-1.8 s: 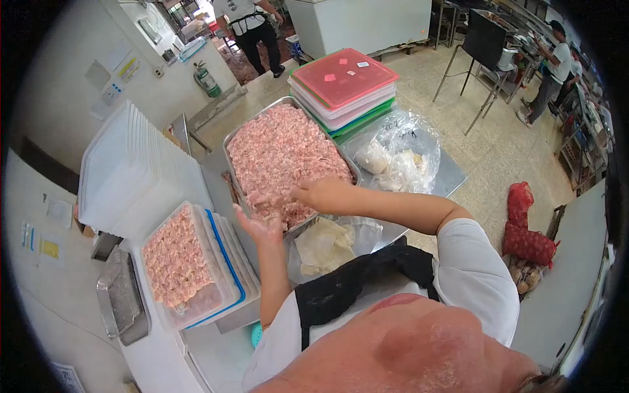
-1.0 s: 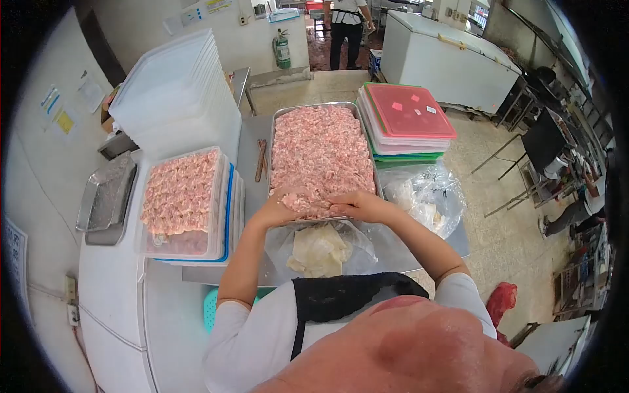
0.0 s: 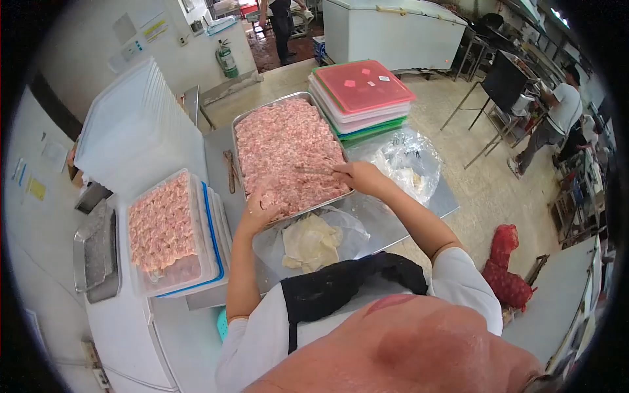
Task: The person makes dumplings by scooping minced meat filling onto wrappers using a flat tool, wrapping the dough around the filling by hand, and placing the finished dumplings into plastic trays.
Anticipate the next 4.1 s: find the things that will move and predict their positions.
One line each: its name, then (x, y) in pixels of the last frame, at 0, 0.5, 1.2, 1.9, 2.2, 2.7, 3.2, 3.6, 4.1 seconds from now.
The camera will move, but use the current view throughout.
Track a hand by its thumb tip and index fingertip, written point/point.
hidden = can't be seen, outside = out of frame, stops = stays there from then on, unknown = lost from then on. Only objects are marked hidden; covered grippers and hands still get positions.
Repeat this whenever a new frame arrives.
flat wooden spatula: (320, 172) (288, 193) (296, 191) (307, 185) (318, 172) (298, 198) (309, 184) (313, 195) (373, 91)
meat dumpling: (267, 200) (267, 202) (274, 199) (272, 201) (271, 202) (275, 205) (266, 209) (232, 237) (191, 249)
left hand: (284, 204)/(276, 185) (287, 198)/(282, 194) (289, 203)/(282, 193) (289, 206)/(279, 195) (289, 203)/(279, 192) (293, 206)/(284, 194) (283, 212)/(276, 207) (251, 235)/(237, 233) (207, 239)/(196, 244)
right hand: (337, 176)/(335, 169) (318, 197)/(309, 186) (323, 189)/(319, 183) (326, 188)/(321, 180) (339, 177)/(335, 171) (324, 201)/(321, 192) (333, 188)/(324, 179) (327, 197)/(326, 195) (384, 101)/(373, 98)

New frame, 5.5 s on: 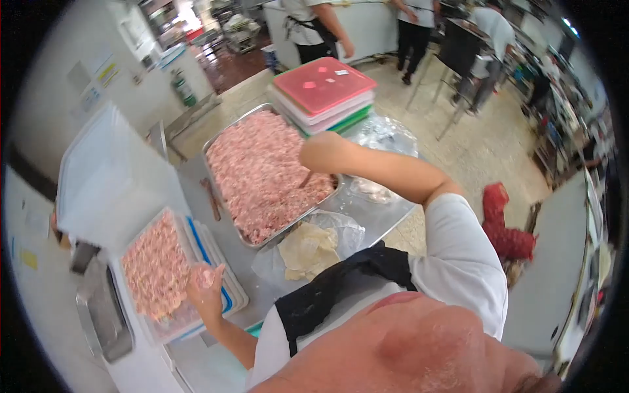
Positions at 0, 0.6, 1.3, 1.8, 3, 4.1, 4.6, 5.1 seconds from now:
right hand: (312, 165)/(315, 162) (310, 182)/(311, 179) (304, 188)/(305, 187) (304, 190)/(305, 188) (308, 191)/(308, 189) stops

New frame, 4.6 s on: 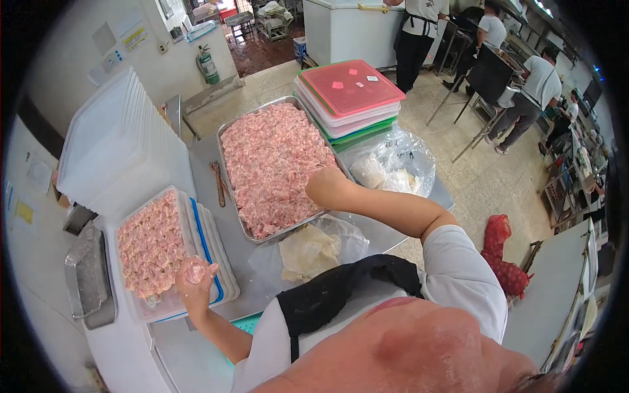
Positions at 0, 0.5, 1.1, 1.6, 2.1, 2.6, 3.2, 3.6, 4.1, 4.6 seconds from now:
flat wooden spatula: hidden hidden (322, 191) (310, 179) (320, 181) (304, 186) (314, 188) (300, 199) (325, 192) (330, 190)
meat dumpling: (196, 272) (197, 270) (194, 279) (274, 203) (272, 200) (272, 199) (179, 258) (138, 297) hidden hidden
left hand: (214, 264)/(202, 266) (214, 262)/(204, 265) (218, 271)/(201, 268) (291, 206)/(282, 193) (286, 206)/(269, 189) (293, 202)/(280, 187) (190, 262)/(171, 248) (145, 298)/(121, 293) (130, 302)/(112, 293) (136, 294)/(116, 278)
right hand: (319, 195)/(321, 194) (322, 195)/(325, 194) (333, 188)/(336, 187) (344, 170)/(341, 168) (342, 179)/(340, 176) (335, 181)/(328, 173) (344, 183)/(329, 181) (316, 197)/(312, 190) (306, 203)/(295, 190) (310, 205)/(301, 188)

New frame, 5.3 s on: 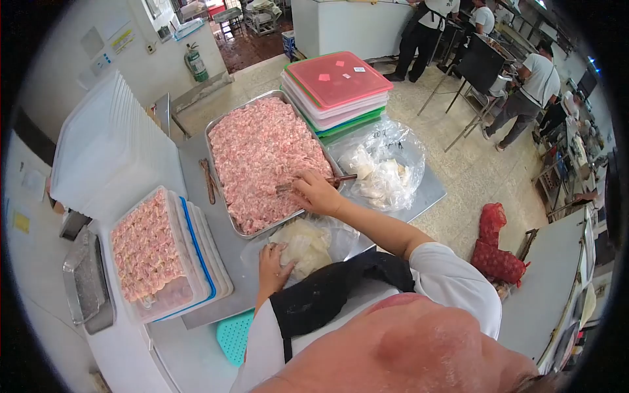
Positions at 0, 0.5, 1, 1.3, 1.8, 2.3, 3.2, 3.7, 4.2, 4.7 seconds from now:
round dumpling wrapper: hidden (293, 240) (288, 236) (277, 233) (278, 237) (275, 234) (266, 231) (295, 217) (274, 231) (255, 231)
left hand: (290, 257)/(286, 248) (297, 250)/(290, 241) (283, 245)/(282, 238) (273, 237)/(277, 230) (283, 240)/(277, 231) (269, 240)/(265, 228) (256, 230)/(255, 222) (286, 207)/(287, 203) (272, 225)/(274, 221) (259, 233)/(261, 228)
right hand: (296, 195)/(297, 186) (296, 197)/(297, 188) (297, 197)/(296, 188) (296, 196)/(296, 188) (296, 197)/(296, 188) (294, 196)/(296, 187) (298, 194)/(301, 185) (330, 190)/(334, 186) (315, 198)/(319, 195) (311, 202)/(314, 204)

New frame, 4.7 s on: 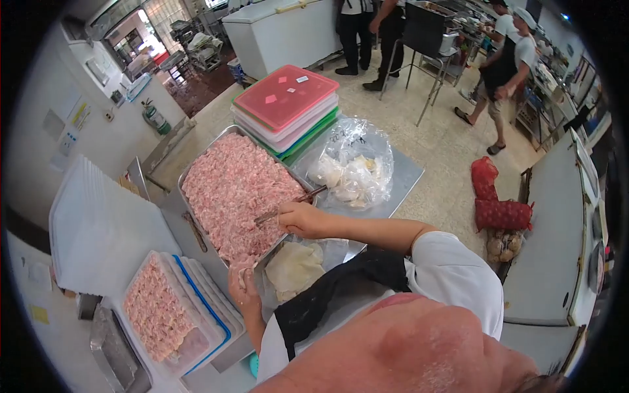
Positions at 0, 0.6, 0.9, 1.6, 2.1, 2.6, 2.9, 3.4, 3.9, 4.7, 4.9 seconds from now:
flat wooden spatula: (290, 204) (290, 205) (284, 207) (274, 213) (276, 212) (281, 211) (282, 204) (272, 209) stops
round dumpling wrapper: (244, 269) (230, 271) (190, 300) (246, 276) (226, 283) (240, 271) (238, 271) (237, 271) (230, 250) stops
left hand: (248, 270)/(249, 265) (231, 272)/(233, 267) (189, 297)/(187, 290) (239, 271)/(240, 262) (231, 280)/(231, 275) (239, 267)/(238, 263) (236, 267)/(236, 263) (225, 269)/(228, 264) (220, 244)/(219, 242) stops
right hand: (286, 228)/(289, 228) (283, 225)/(284, 221) (282, 214)/(277, 207) (291, 210)/(288, 197) (297, 203)/(297, 193) (305, 204)/(305, 196) (305, 197)/(306, 192) (298, 199)/(296, 196) (302, 206)/(294, 199) (297, 202)/(292, 198) (297, 202)/(292, 199)

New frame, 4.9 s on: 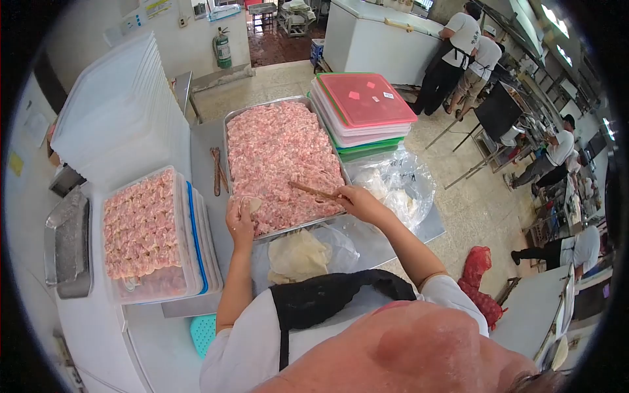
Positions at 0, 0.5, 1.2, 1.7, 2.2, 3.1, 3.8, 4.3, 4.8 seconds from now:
flat wooden spatula: (317, 193) (317, 191) (307, 178) (311, 185) (315, 184) (285, 227) (282, 225) (293, 204) (295, 183)
round dumpling wrapper: (251, 205) (248, 202) (246, 200) (247, 203) (242, 207) (258, 265) (231, 253) (268, 205) (259, 198)
left hand: (243, 201)/(243, 198) (245, 199)/(244, 194) (242, 199)/(243, 193) (248, 198)/(247, 195) (236, 200)/(236, 193) (250, 262)/(252, 252) (223, 252)/(221, 239) (234, 199)/(252, 190) (228, 188)/(250, 177)
right hand: (341, 200)/(337, 195) (340, 197)/(339, 193) (328, 198)/(324, 196) (334, 198)/(330, 194) (334, 202)/(327, 195) (290, 226)/(297, 221) (290, 222)/(298, 218) (318, 210)/(309, 202) (326, 196)/(318, 185)

